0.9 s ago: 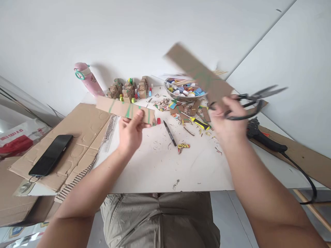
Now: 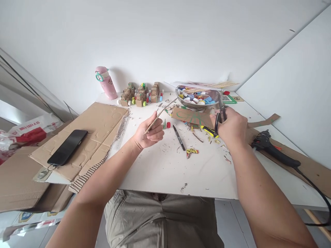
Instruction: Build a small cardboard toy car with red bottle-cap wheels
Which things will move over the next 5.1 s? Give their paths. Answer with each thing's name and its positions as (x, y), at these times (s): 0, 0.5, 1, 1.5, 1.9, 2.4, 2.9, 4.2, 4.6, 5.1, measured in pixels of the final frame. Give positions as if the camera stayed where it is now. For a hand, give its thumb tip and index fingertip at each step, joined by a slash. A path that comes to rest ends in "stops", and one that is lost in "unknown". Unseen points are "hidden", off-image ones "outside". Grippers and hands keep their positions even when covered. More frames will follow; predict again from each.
black-handled scissors: (221, 114) (203, 126) (197, 131) (197, 135) (204, 139) stops
cardboard strip with colorful printed side: (160, 114) (181, 122) (142, 94) (146, 101) (153, 104) (164, 103) (162, 108) (163, 109) (160, 98) (158, 102)
left hand: (160, 105)/(148, 126) (180, 123)/(166, 138) (155, 109)/(148, 115) (149, 112)/(146, 114) (152, 115)/(151, 118) (160, 120)/(158, 113) (159, 131)/(160, 120) (160, 130)/(160, 121) (158, 117)/(155, 113) (157, 116)/(152, 116)
right hand: (206, 115)/(214, 117) (178, 128)/(189, 132) (185, 136)/(195, 137) (189, 129)/(190, 128) (164, 120)/(162, 114) (160, 113)/(164, 116) (161, 116)/(165, 118) (159, 118)/(160, 120) (157, 113)/(156, 113) (153, 117)/(153, 116)

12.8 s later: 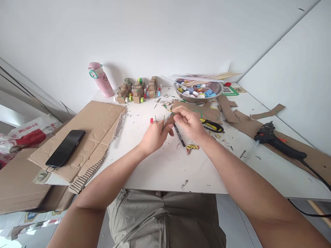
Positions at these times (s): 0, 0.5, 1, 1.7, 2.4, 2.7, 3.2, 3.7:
cardboard strip with colorful printed side: (169, 123) (168, 125) (170, 126) (164, 127) (181, 111) (185, 104) (175, 101) (165, 110)
left hand: (174, 124)/(171, 132) (172, 127)/(170, 136) (180, 125)/(173, 138) (163, 108)/(176, 121) (180, 123)/(177, 128) (175, 127)/(173, 126) (153, 114)/(148, 104) (155, 127)/(153, 111)
right hand: (173, 116)/(169, 120) (170, 119)/(168, 126) (173, 116)/(164, 124) (167, 127)/(158, 106) (175, 112)/(167, 118) (173, 111)/(177, 121) (166, 102)/(170, 111) (157, 112)/(168, 118)

